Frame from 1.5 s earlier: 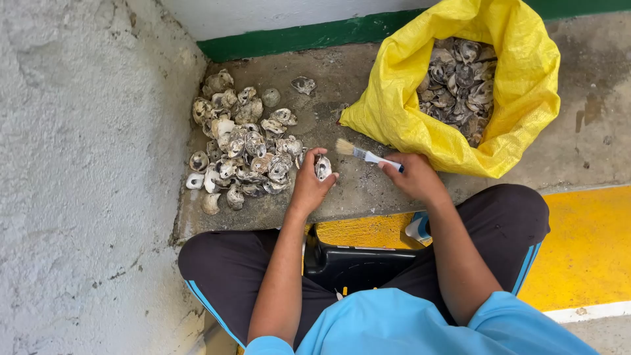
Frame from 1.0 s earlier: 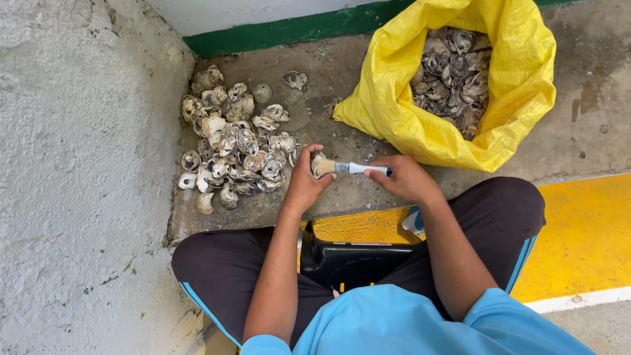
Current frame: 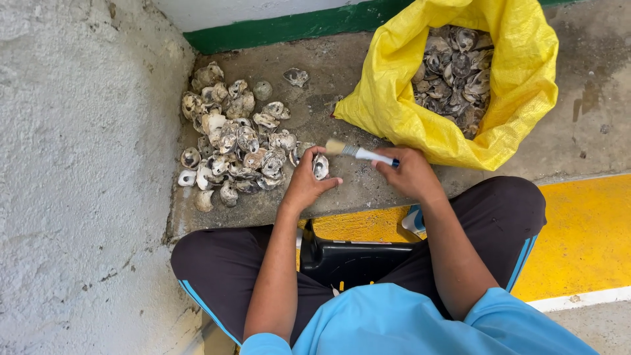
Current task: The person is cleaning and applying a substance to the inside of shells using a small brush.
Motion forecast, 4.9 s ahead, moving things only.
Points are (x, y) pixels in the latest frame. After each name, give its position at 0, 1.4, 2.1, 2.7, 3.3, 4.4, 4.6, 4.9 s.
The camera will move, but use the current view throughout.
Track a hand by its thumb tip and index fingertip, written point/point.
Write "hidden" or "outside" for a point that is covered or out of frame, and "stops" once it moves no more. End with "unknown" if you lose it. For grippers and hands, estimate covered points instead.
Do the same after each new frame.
small brush with white and blue handle: (362, 154) (349, 168) (348, 164) (351, 163) (347, 166) (356, 154) (353, 163) (354, 160)
left hand: (343, 183)/(323, 149) (339, 177)/(320, 148) (337, 175)/(317, 146) (338, 175)/(313, 140) stops
right hand: (373, 166)/(373, 155) (364, 179)/(361, 167) (366, 174)/(363, 164) (367, 175)/(366, 166) (365, 177)/(364, 168) (371, 168)/(372, 167) stops

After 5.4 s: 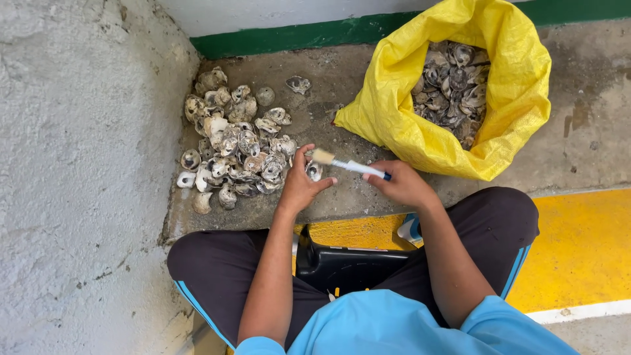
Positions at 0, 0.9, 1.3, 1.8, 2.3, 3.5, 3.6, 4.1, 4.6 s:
small brush with white and blue handle: (351, 166) (359, 160) (347, 176) (360, 160) (351, 174) (349, 180) (357, 164) (349, 179) (363, 157)
right hand: (365, 179)/(365, 176) (371, 172)/(373, 176) (362, 186)/(362, 187) (372, 172)/(376, 174) (366, 184)/(369, 186) (364, 188)/(369, 194) (371, 175)/(375, 179) (365, 190)/(366, 192) (372, 169)/(381, 181)

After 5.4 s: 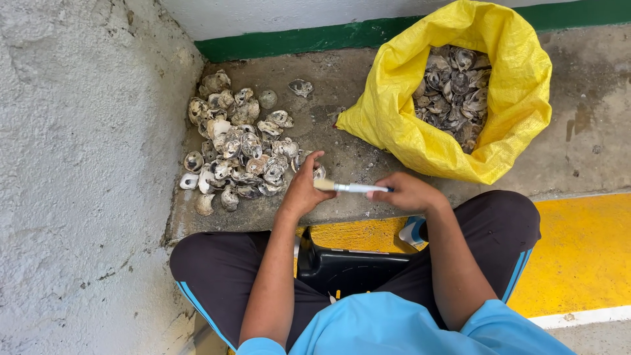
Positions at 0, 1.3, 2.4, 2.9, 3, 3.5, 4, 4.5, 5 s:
small brush with white and blue handle: (353, 187) (355, 192) (358, 186) (358, 193) (360, 193) (357, 194) (344, 189) (341, 189) (331, 187)
white and grey oyster shell: (319, 175) (322, 177) (215, 94) (175, 39) (166, 26) outside (300, 187) (302, 184) (296, 179)
left hand: (340, 197)/(321, 151) (345, 203)/(327, 153) (246, 98)/(209, 54) unknown
right hand: (369, 196)/(371, 200) (371, 200)/(375, 204) (372, 196)/(379, 200) (371, 201)/(380, 205) (372, 201)/(381, 204) (371, 202)/(377, 204) (368, 192)/(362, 194) (356, 192)/(356, 196) (356, 192)/(352, 199)

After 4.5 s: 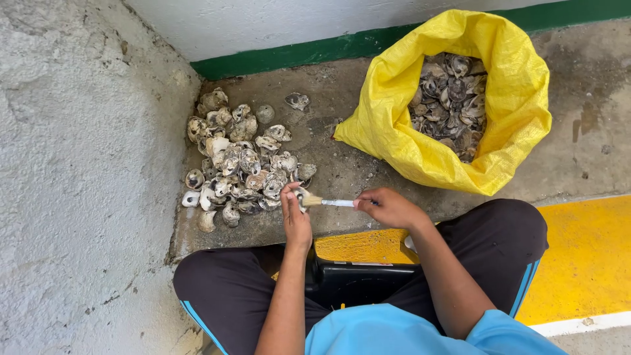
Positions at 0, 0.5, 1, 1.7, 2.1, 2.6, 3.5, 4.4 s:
white and grey oyster shell: (301, 198) (294, 194) (292, 193) (295, 195) (294, 193) (292, 195) (289, 193) (287, 193)
left hand: (288, 195)/(299, 184) (285, 194)/(286, 186) (291, 195)/(289, 186) (291, 196)/(290, 187) (289, 195)/(288, 187) (287, 195)/(285, 187) stops

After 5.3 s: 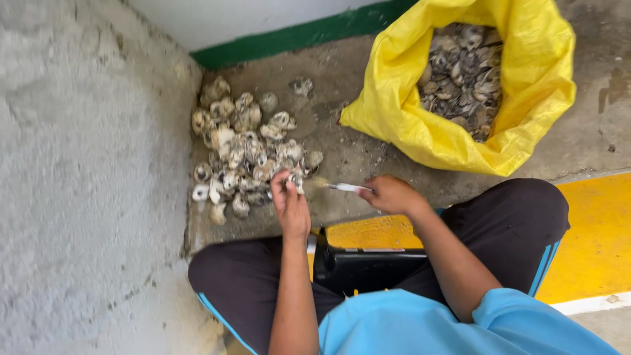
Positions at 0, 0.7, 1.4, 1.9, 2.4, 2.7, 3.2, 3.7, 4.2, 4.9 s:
small brush with white and blue handle: (343, 186) (341, 182) (343, 205) (350, 180) (359, 185) (370, 186) (369, 193) (369, 206) (378, 172) (371, 194)
white and grey oyster shell: (295, 182) (297, 183) (297, 199) (307, 201) (322, 206) (327, 209) (323, 198) (329, 201) (327, 204) (327, 197)
left hand: (290, 185)/(289, 176) (293, 185)/(289, 175) (285, 181)/(289, 179) (296, 180)/(300, 174) (317, 181)/(325, 179) (325, 183)/(334, 183) (328, 187)/(331, 182) (335, 191)/(339, 185) (334, 190)/(339, 186) (335, 193)/(335, 175)
right hand: (358, 192)/(361, 201) (360, 187)/(366, 197) (368, 201)/(360, 209) (369, 187)/(366, 188) (371, 195)/(362, 181) (356, 192)/(351, 186) (353, 199)/(352, 192) (365, 193)/(361, 195) (370, 173)/(370, 177) (370, 184)/(368, 185)

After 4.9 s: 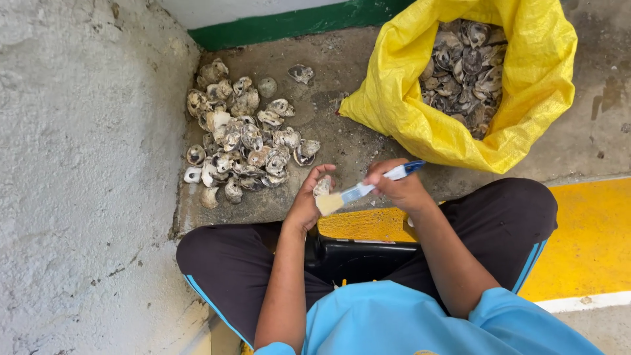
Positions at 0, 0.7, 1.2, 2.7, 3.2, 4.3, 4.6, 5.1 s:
small brush with white and blue handle: (369, 186) (375, 168) (374, 181) (363, 185) (365, 170) (364, 182) (363, 191) (348, 224)
white and grey oyster shell: (322, 187) (326, 192) (326, 191) (330, 174) (318, 172) (318, 180) (325, 181) (342, 190)
left hand: (331, 184)/(333, 166) (329, 179)/(333, 168) (328, 176)/(331, 168) (331, 179)/(326, 167) (323, 179)/(314, 161) (315, 179)/(312, 177) (316, 184)/(320, 177) (340, 192)/(341, 182)
right hand: (369, 176)/(366, 177) (362, 173)/(364, 174) (373, 177)/(373, 175) (347, 193)/(345, 185) (361, 179)/(358, 170) (354, 183)/(366, 190) (348, 194)/(362, 198) (332, 220)/(328, 233)

